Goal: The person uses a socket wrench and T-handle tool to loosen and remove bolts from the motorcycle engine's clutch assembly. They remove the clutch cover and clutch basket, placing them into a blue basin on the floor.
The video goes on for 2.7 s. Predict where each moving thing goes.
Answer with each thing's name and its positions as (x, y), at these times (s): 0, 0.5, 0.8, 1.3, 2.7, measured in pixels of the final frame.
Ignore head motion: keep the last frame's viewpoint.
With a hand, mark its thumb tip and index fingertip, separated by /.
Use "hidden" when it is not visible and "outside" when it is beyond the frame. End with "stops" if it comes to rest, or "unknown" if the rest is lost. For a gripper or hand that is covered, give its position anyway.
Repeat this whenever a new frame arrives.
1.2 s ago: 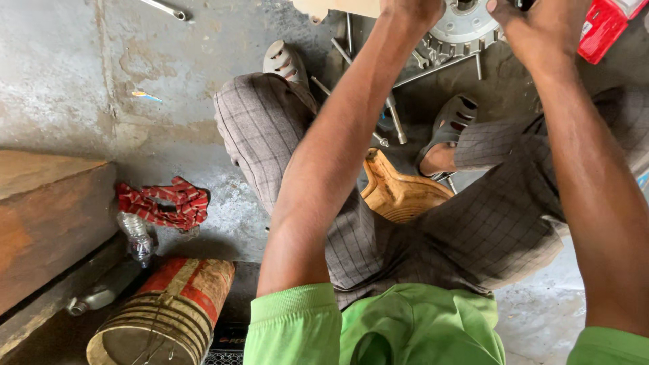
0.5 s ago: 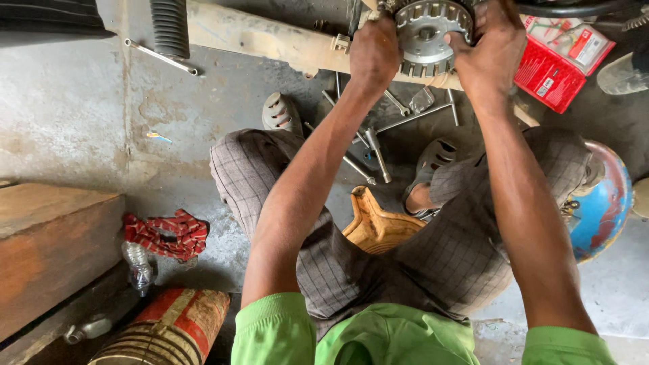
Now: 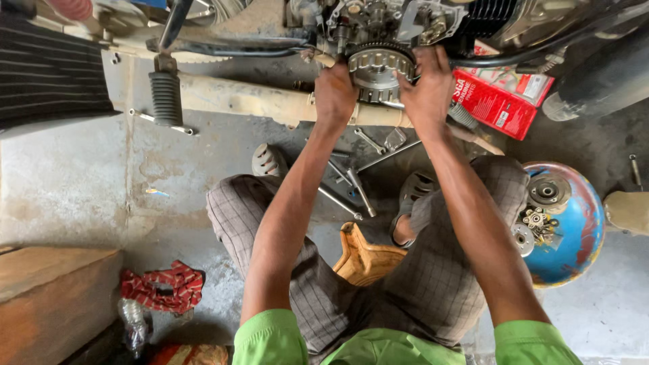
round metal clutch basket with gear ring: (380, 71) (372, 49) (372, 39) stops
left hand: (357, 77)/(350, 67) (354, 62)/(344, 43) (354, 44)/(347, 28) (349, 48)/(345, 30) (348, 46)/(338, 50)
right hand: (394, 67)/(412, 46) (388, 46)/(416, 20) (401, 38)/outside (397, 45)/(409, 3) (397, 37)/(410, 3)

